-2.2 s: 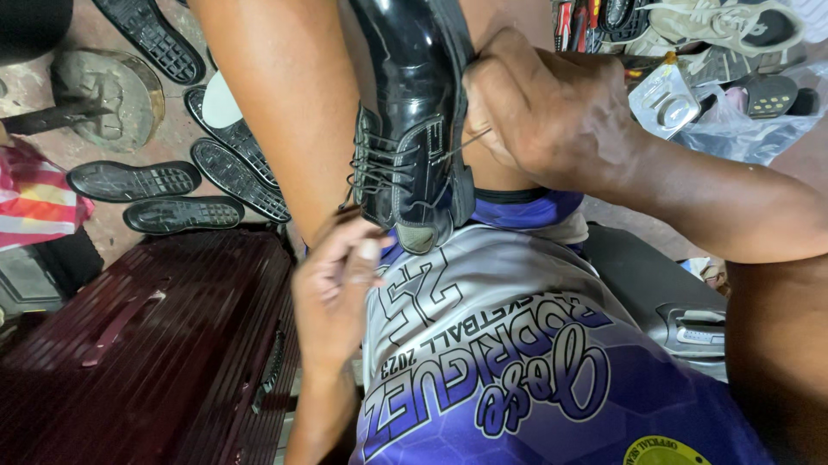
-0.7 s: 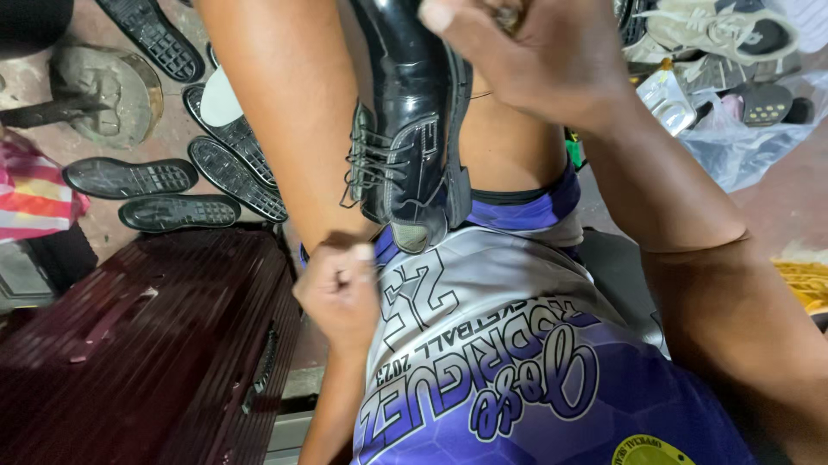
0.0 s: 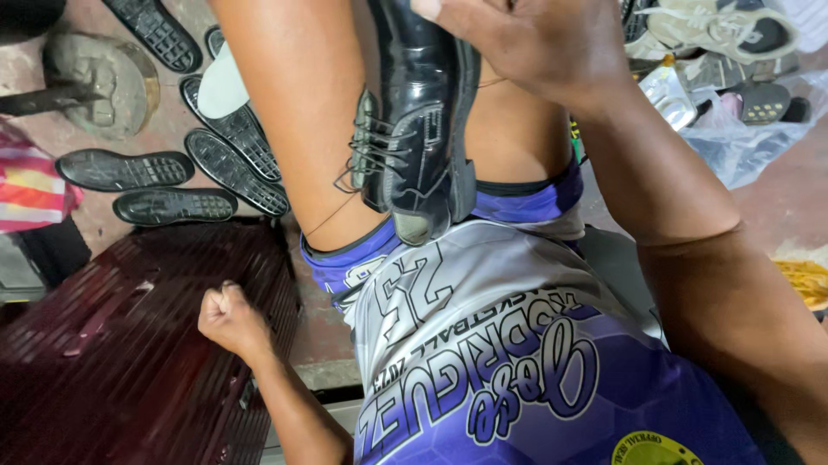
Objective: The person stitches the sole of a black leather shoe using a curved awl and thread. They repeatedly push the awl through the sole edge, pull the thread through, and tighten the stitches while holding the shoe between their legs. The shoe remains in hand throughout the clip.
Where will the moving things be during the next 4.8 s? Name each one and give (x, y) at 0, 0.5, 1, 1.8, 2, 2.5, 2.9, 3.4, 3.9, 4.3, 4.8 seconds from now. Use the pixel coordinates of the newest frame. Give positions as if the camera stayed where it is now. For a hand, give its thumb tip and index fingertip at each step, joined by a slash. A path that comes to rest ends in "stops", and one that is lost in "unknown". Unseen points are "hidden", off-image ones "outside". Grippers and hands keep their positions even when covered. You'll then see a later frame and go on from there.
black leather shoe: (418, 102) (415, 105) (413, 88) (390, 91) (391, 83) (422, 91) (419, 45) (410, 79) (409, 80) (418, 72) (412, 91)
curved stitching awl: (549, 23) (568, 41) (482, 71) (453, 66) (442, 62) (510, 70) (517, 69) (526, 68) (476, 70) (487, 51) (472, 73)
black thread: (330, 216) (506, 82) (324, 222) (324, 222) (324, 222) (348, 207) (344, 212) (338, 218) (333, 224) (329, 225) (328, 233)
left hand: (225, 271)/(226, 306) (424, 252)/(395, 203) (459, 185)/(445, 141) (441, 171)/(435, 141) (440, 166)/(434, 140) (339, 236)/(335, 233) (330, 234)/(320, 220) (366, 220)/(384, 225) (423, 134)/(423, 120) (417, 109)/(428, 94) (408, 147)/(420, 130)

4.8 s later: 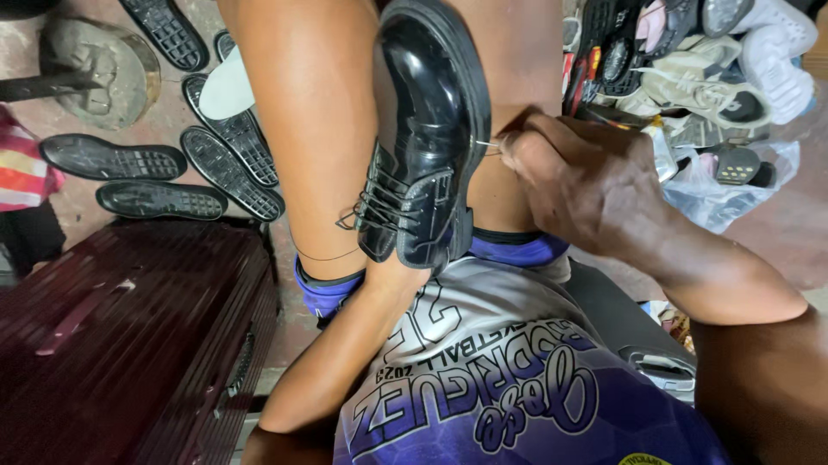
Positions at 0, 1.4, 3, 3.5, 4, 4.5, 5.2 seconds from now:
black leather shoe: (427, 136) (474, 141) (451, 109) (441, 150) (429, 172) (433, 166) (430, 162)
curved stitching awl: (492, 143) (580, 145) hidden (611, 124) (533, 148) (531, 138) (524, 142)
black thread: (330, 257) (522, 135) (523, 121) (539, 129) (558, 109) (342, 229) (333, 252)
left hand: (417, 187)/(430, 171) (473, 220)/(462, 190) (543, 199)/(534, 61) (387, 275)/(337, 207) (314, 287)/(321, 293) (262, 288)/(254, 330) (417, 241)/(404, 259)
right hand: (520, 143)/(512, 142) (558, 164)/(627, 171) (704, 96)/(715, 76) (605, 148)/(596, 89) (465, 171)/(505, 102) (456, 156)/(506, 88) (463, 164)/(509, 110)

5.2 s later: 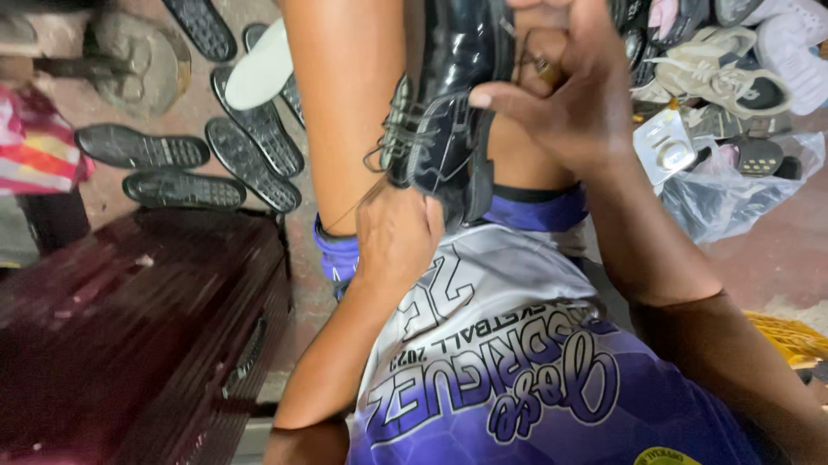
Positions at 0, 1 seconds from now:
curved stitching awl: (545, 68) (570, 87)
left hand: (434, 196)/(421, 215) (434, 169)/(439, 144)
right hand: (483, 96)/(530, 34) (548, 78)/(561, 86)

